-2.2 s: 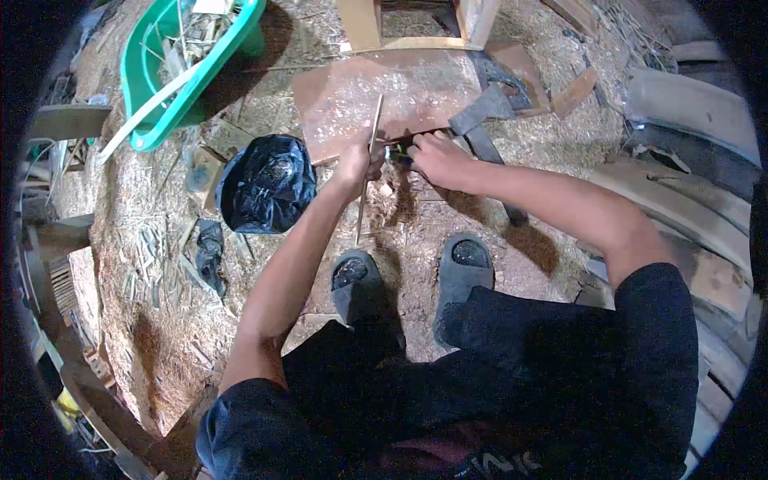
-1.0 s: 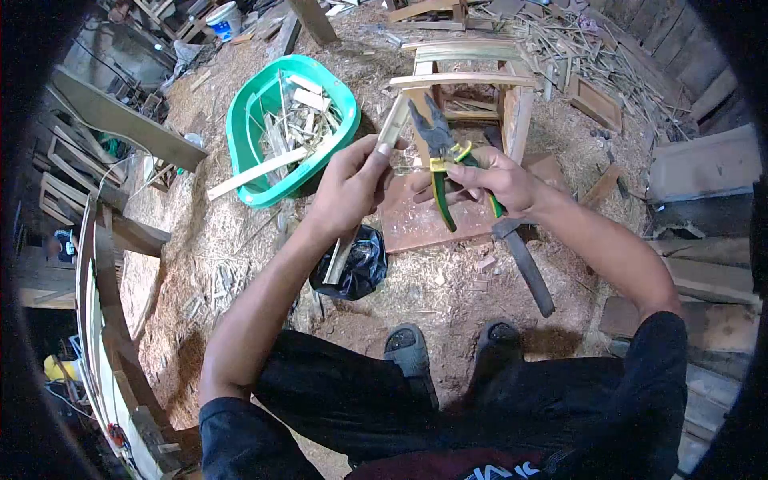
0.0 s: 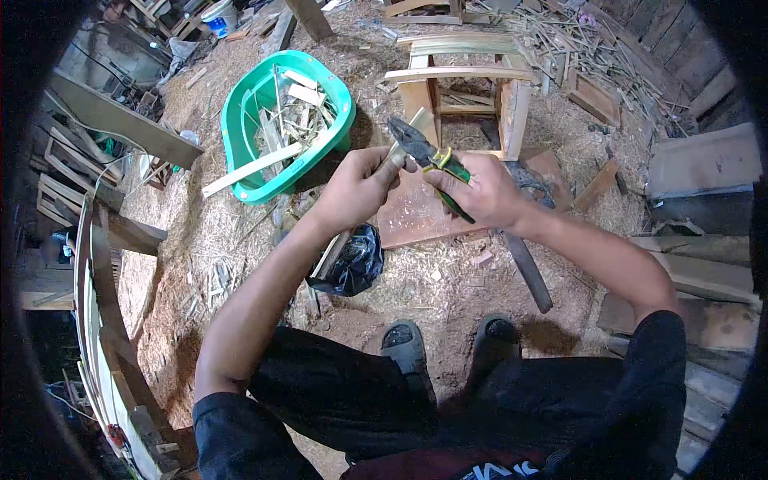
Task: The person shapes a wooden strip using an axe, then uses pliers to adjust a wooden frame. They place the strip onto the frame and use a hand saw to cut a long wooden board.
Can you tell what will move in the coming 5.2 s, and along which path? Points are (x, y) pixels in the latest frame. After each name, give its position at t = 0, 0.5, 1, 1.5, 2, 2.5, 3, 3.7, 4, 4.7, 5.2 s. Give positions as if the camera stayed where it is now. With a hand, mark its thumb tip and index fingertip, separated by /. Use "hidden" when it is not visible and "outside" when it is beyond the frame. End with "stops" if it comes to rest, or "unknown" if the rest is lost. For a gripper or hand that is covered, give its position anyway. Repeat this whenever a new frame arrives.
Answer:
thin wooden strip: (372, 190) (365, 175) (416, 161) (567, 65) (567, 60) (611, 104) (509, 28) (418, 142) (414, 159) (415, 168) (416, 169)
green and yellow pliers: (437, 161) (462, 220) (475, 266) stops
slatted wooden frame: (462, 94) (462, 94) (462, 94) (468, 89) (473, 92) (489, 117) (430, 154) (410, 181) stops
left hand: (398, 157)/(408, 171) (363, 130)/(390, 132) (413, 173)/(408, 155) (394, 57)/(379, 64) (433, 110)/(427, 117) (418, 38)/(412, 43) (352, 163)/(352, 173) (353, 177)/(333, 176) (381, 139)/(364, 113) (392, 148)/(393, 118) (392, 146)/(396, 120)
right hand: (428, 176)/(442, 192) (467, 229)/(474, 224) (435, 161)/(432, 149) (535, 80)/(534, 84) (546, 76)/(549, 80) (581, 122)/(579, 121) (493, 65)/(490, 67) (433, 175)/(458, 199) (425, 148)/(440, 163) (410, 161)/(428, 178) (410, 157)/(422, 173)

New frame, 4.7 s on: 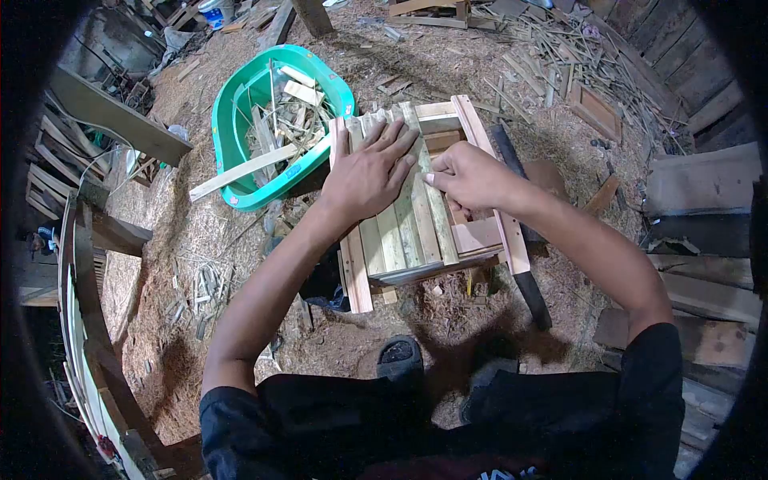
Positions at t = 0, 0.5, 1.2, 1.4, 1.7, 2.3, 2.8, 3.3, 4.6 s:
thin wooden strip: (432, 186) (432, 186) (430, 184) (430, 184) (430, 181) (431, 183) (439, 154) (491, 179) hidden
hand saw: (508, 149) (508, 149) (508, 149) (508, 149) (508, 149) (508, 149) (508, 149) (525, 171) hidden
left hand: (408, 162)/(409, 127) (407, 160)/(412, 129) (408, 160)/(412, 130) (407, 161)/(411, 132) (403, 163)/(414, 132) (403, 163)/(414, 132) (430, 99)/(428, 106) (504, 124)/(507, 132) unknown
right hand: (427, 178)/(445, 197) (426, 173)/(439, 191) (426, 168)/(438, 179) (426, 173)/(442, 182) (423, 172)/(447, 190) (412, 100)/(417, 97) (427, 53)/(424, 60) (521, 190)/(524, 193) unknown

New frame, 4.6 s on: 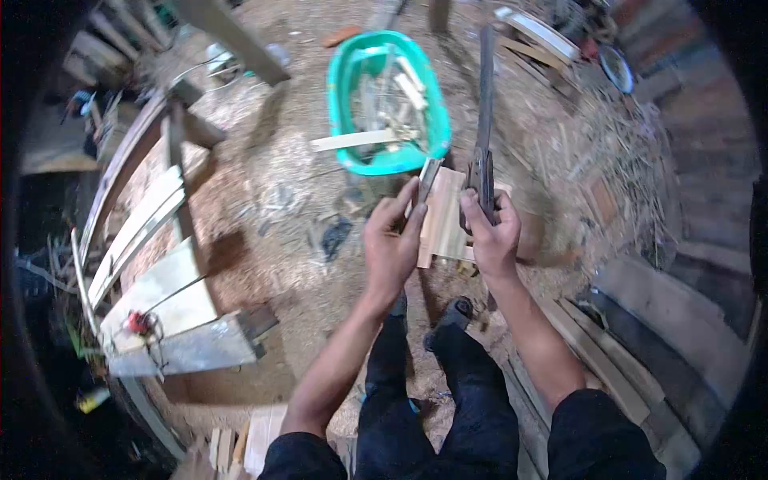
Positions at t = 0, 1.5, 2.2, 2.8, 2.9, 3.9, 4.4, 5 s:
thin wooden strip: (422, 192) (180, 267) (180, 265) (180, 268) (180, 267) (198, 295) stops
hand saw: (482, 144) (198, 273) stops
left hand: (421, 209)/(412, 180) (190, 274)/(176, 263) stops
right hand: (465, 198)/(472, 201) (205, 287)/(216, 287) (204, 291)/(214, 292) (206, 290)/(217, 293) (208, 290)/(219, 292) (198, 286)/(209, 286) stops

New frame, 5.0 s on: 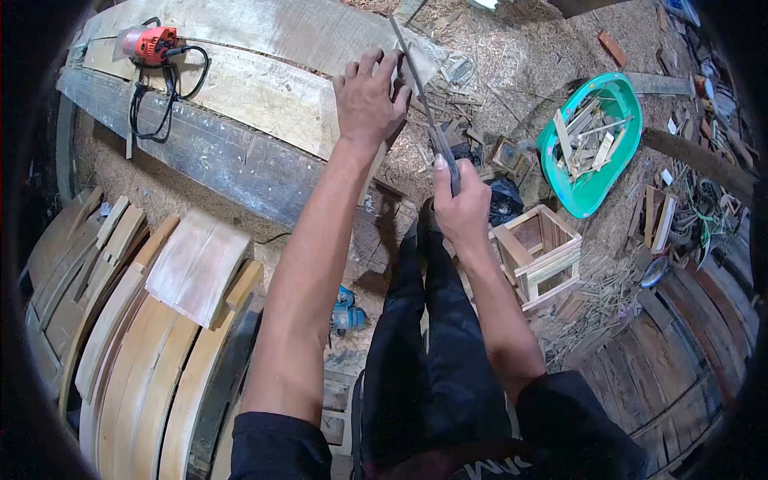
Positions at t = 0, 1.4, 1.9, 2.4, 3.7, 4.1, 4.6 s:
thin wooden strip: (383, 142) (384, 140) (385, 138) (382, 134) (382, 126) (355, 73) (340, 69)
hand saw: (430, 118) (421, 97) (425, 102) (425, 107) (430, 95) (489, 148) (445, 135)
left hand: (401, 86)/(396, 52) (400, 83)/(389, 61) (401, 84)/(391, 63) (392, 75)/(381, 54) (394, 68)/(380, 52) (398, 79)/(408, 62) (397, 117)/(398, 86)
right hand: (438, 159)/(445, 173) (431, 140)/(439, 155) (435, 142)/(439, 157) (437, 146)/(445, 160) (448, 141)/(448, 147) (502, 210)/(500, 224) (464, 183)/(470, 196)

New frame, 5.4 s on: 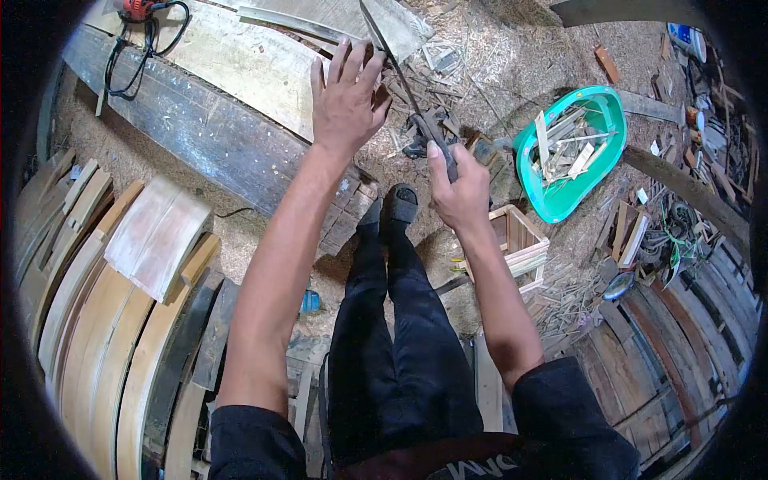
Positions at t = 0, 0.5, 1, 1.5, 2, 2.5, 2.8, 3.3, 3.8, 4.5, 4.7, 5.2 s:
hand saw: (412, 98) (412, 92) (418, 102) (425, 122) (429, 123) (415, 97) (410, 89) (409, 88) (412, 94) (414, 90) (419, 94) (445, 103)
right hand: (432, 150)/(442, 166) (432, 142)/(442, 161) (438, 151)/(445, 165) (443, 170)/(453, 186) (449, 171)/(458, 186) (435, 144)/(445, 162) (433, 137)/(442, 154) (430, 136)/(441, 156) (434, 142)/(442, 158) (433, 135)/(440, 152) (439, 142)/(445, 160) (446, 166)/(445, 176)

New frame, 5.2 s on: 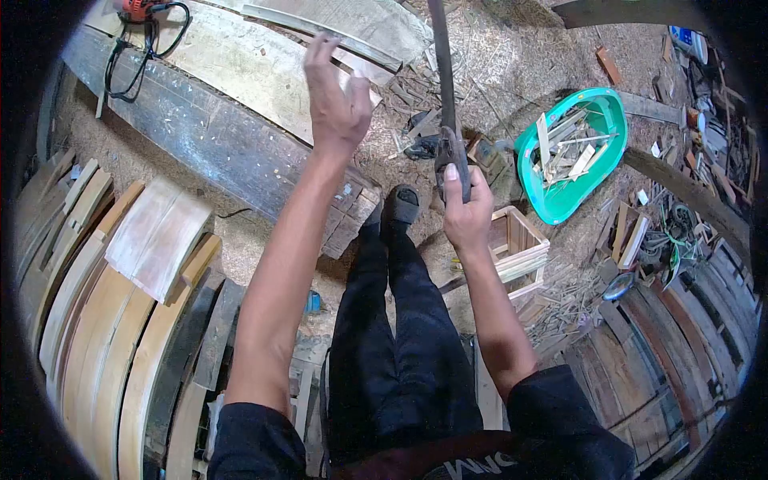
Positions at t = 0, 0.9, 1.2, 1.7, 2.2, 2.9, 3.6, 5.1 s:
thin wooden strip: (324, 34) (347, 18) (353, 22) (346, 15) (348, 19) (347, 16) (346, 14) (352, 19)
hand saw: (448, 108) (410, 110) (412, 111) (413, 116) (416, 125) (416, 125) (415, 117) (415, 102)
left hand: (363, 69)/(332, 37) (370, 23)/outside (382, 46)/outside (387, 51)/outside (382, 48)/outside (389, 48)/outside (388, 51)/outside (372, 46)/outside
right hand: (448, 171)/(447, 181) (418, 173)/(420, 177) (424, 170)/(424, 176) (425, 170)/(427, 175) (431, 187)/(433, 191) (430, 185)/(432, 192) (432, 182)/(434, 188) (433, 158)/(436, 168)

